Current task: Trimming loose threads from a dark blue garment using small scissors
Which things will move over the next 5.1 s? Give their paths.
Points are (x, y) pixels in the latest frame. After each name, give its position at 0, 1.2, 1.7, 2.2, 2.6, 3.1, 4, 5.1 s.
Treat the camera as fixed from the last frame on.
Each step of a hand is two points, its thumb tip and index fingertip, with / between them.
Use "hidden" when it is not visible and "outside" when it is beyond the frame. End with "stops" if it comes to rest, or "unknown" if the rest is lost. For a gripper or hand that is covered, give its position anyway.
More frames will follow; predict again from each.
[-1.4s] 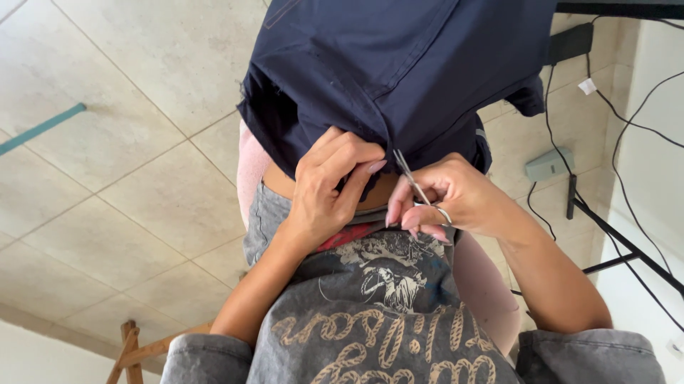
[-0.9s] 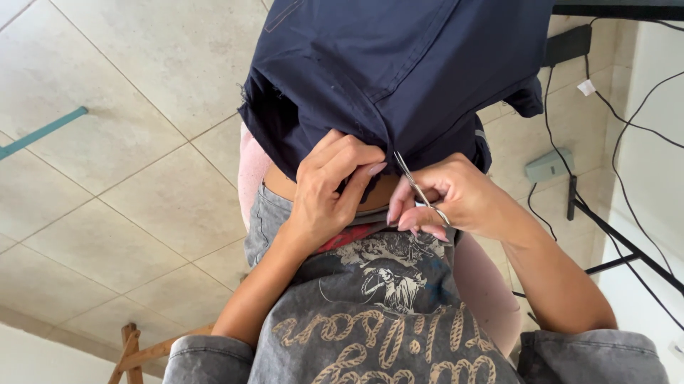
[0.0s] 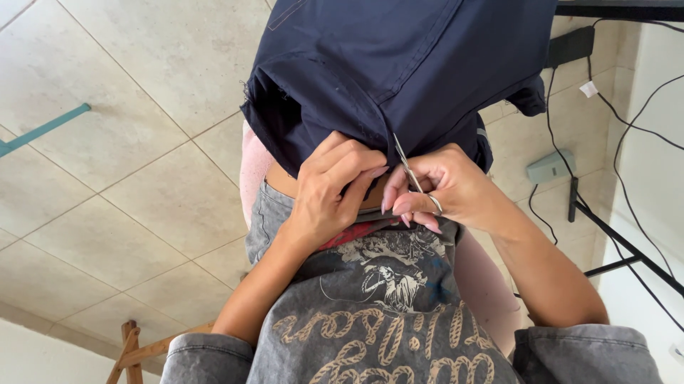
dark blue garment: (398, 73) (402, 53) (398, 83) (376, 122) (367, 125) stops
small metal scissors: (415, 180) (478, 154) (521, 230) (497, 223) (414, 258) (412, 249) (416, 246) (417, 244)
left hand: (381, 164)/(387, 165) (403, 117)/(372, 134) (411, 185)/(390, 202) (383, 229)/(379, 230) (382, 234)/(384, 231) (382, 236)/(386, 233) (384, 242)/(387, 242) (383, 242)/(386, 245)
right hand: (387, 212)/(393, 207) (441, 161)/(466, 122) (486, 238)/(491, 235) (444, 299)/(437, 255) (398, 295)/(393, 273) (392, 276)/(391, 265) (396, 276)/(401, 272) (397, 277)/(405, 270)

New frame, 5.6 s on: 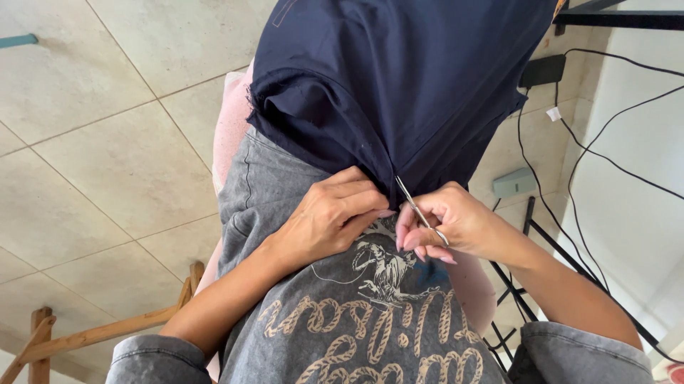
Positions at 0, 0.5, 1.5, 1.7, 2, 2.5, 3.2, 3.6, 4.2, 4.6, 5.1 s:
small metal scissors: (420, 213) (421, 207) (423, 208) (420, 204) (420, 202) (441, 203) (406, 198) (426, 213) (407, 197) (405, 196) (401, 196)
left hand: (387, 209)/(387, 215) (386, 211)/(384, 219) (388, 213)/(382, 223) (389, 214)/(380, 223) (387, 213)/(378, 225) (389, 210)/(384, 213) (387, 175)/(369, 176) (378, 173)/(373, 175) (374, 181)/(374, 185) (373, 186)/(372, 190) (373, 188)/(371, 194)
right hand: (396, 247)/(405, 244) (402, 243)/(411, 241) (405, 243)/(414, 243) (401, 238)/(409, 239) (403, 234)/(406, 239) (398, 208)/(407, 195) (380, 195)/(384, 193) (395, 243)/(397, 236) (385, 226)/(380, 220) (380, 225)/(385, 230) (383, 225)/(383, 231)

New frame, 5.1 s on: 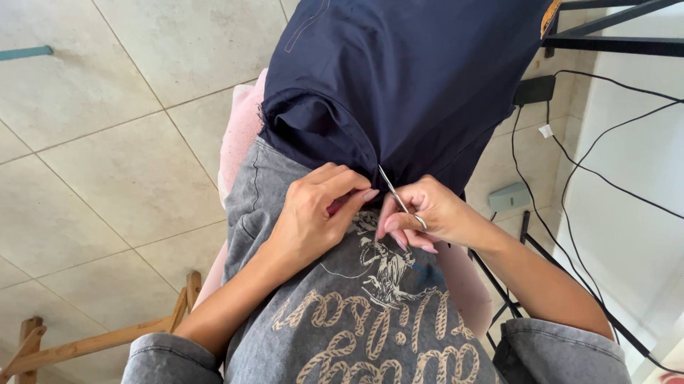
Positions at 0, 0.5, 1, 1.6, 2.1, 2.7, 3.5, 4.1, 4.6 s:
small metal scissors: (400, 199) (404, 203) (402, 202) (400, 201) (401, 200) (402, 194) (397, 184) (399, 182) (404, 196)
left hand: (373, 191)/(371, 196) (373, 192)/(372, 196) (374, 192)/(374, 196) (372, 195)/(370, 199) (372, 195)/(371, 200) (371, 200)/(371, 204) (370, 204)/(370, 210) (370, 208)/(368, 213) (367, 208)/(364, 211)
right hand: (382, 227)/(382, 234) (387, 229)/(386, 236) (383, 230)/(385, 236) (382, 228)/(383, 236) (383, 225)/(384, 234) (382, 219)/(384, 230) (379, 205)/(384, 220) (380, 205)/(383, 222) (377, 220)/(386, 226)

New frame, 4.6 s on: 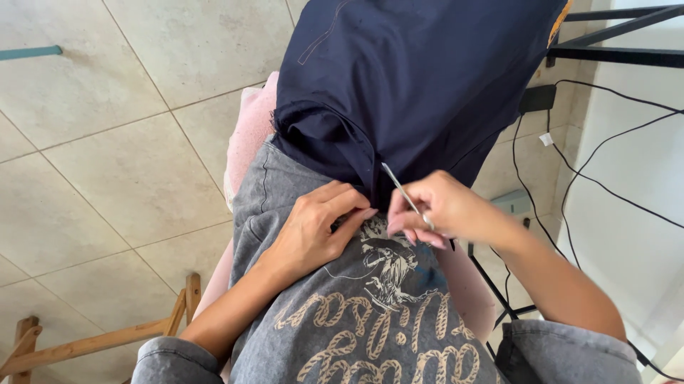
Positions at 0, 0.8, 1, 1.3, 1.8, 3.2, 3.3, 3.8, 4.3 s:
dark blue garment: (410, 87) (435, 61) (473, 49) (414, 67) (421, 70) (403, 83) stops
small metal scissors: (409, 199) (448, 185) (492, 192) (418, 193) (410, 192) (402, 208) (401, 207) (402, 202) (402, 197)
left hand: (373, 210)/(370, 213) (326, 89)/(334, 80) (421, 40)/(463, 34) (293, 118)/(320, 118) (386, 180)/(371, 184) (372, 193)/(372, 201) (371, 195)/(371, 204) (371, 202)/(370, 211) (366, 207)/(365, 216)
right hand: (383, 222)/(391, 229) (417, 181)/(417, 175) (465, 207)/(465, 209) (394, 217)/(388, 204) (376, 226)/(379, 212) (389, 240)/(395, 226) (389, 237)/(395, 228) (391, 234)/(395, 226) (390, 229)/(394, 221)

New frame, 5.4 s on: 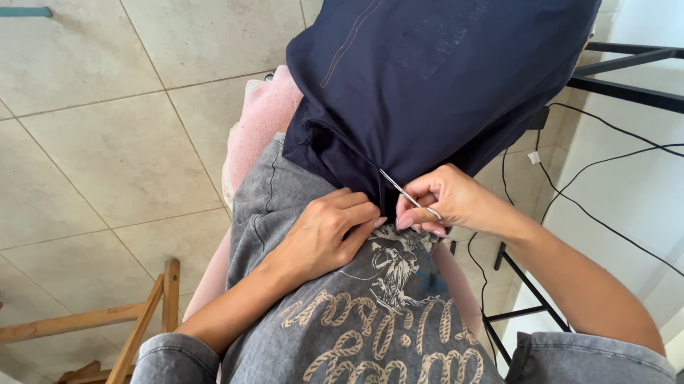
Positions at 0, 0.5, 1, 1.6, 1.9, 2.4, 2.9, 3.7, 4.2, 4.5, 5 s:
small metal scissors: (410, 198) (410, 196) (405, 192) (404, 190) (403, 190) (395, 213) (384, 223) (379, 204) (375, 203) (376, 204) (371, 206)
left hand: (380, 220)/(378, 227) (379, 227)/(373, 232) (379, 232)/(373, 238) (380, 233)/(369, 239) (380, 234)/(369, 240) (370, 159)/(344, 179) (349, 192)/(347, 194) (351, 195)/(348, 197) (346, 199)/(344, 204) (342, 204)/(340, 209) (339, 214)/(335, 218)
right hand: (395, 228)/(403, 223) (392, 224)/(405, 225) (388, 220)/(402, 222) (387, 214)/(401, 218) (385, 214)/(393, 214) (360, 219)/(371, 211) (363, 249)/(375, 230) (361, 228)/(370, 226) (359, 224)/(366, 224) (357, 227)/(366, 227) (351, 231)/(363, 230)

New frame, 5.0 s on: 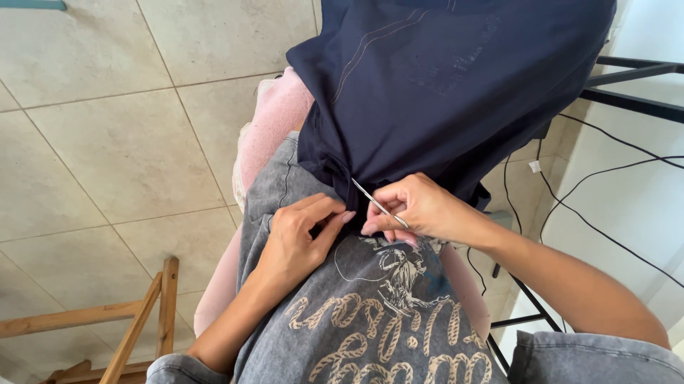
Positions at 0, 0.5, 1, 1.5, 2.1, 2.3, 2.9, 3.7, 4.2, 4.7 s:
dark blue garment: (434, 91) (436, 92) (435, 94) (443, 96) (439, 105) (462, 98) (490, 105) (488, 113) (484, 117) (476, 118)
small metal scissors: (382, 207) (381, 202) (380, 212) (391, 245) (419, 244) (447, 236) (492, 224) (465, 238) (465, 241) (460, 242)
left hand: (350, 214)/(346, 218) (351, 220)/(346, 224) (350, 230)/(344, 230) (339, 188)/(329, 185) (357, 188)/(339, 210) (392, 195)/(350, 208) (457, 238)/(371, 225) (440, 240)/(379, 250) (441, 246)/(390, 253) (437, 252)/(400, 252)
right hand: (361, 231)/(372, 231) (360, 224)/(372, 227) (358, 234)/(365, 221) (374, 259)/(373, 258) (406, 262)/(388, 249) (434, 262)/(415, 240) (469, 245)/(467, 248) (482, 275)/(520, 257) (478, 265)/(509, 246) (476, 258)/(516, 244)

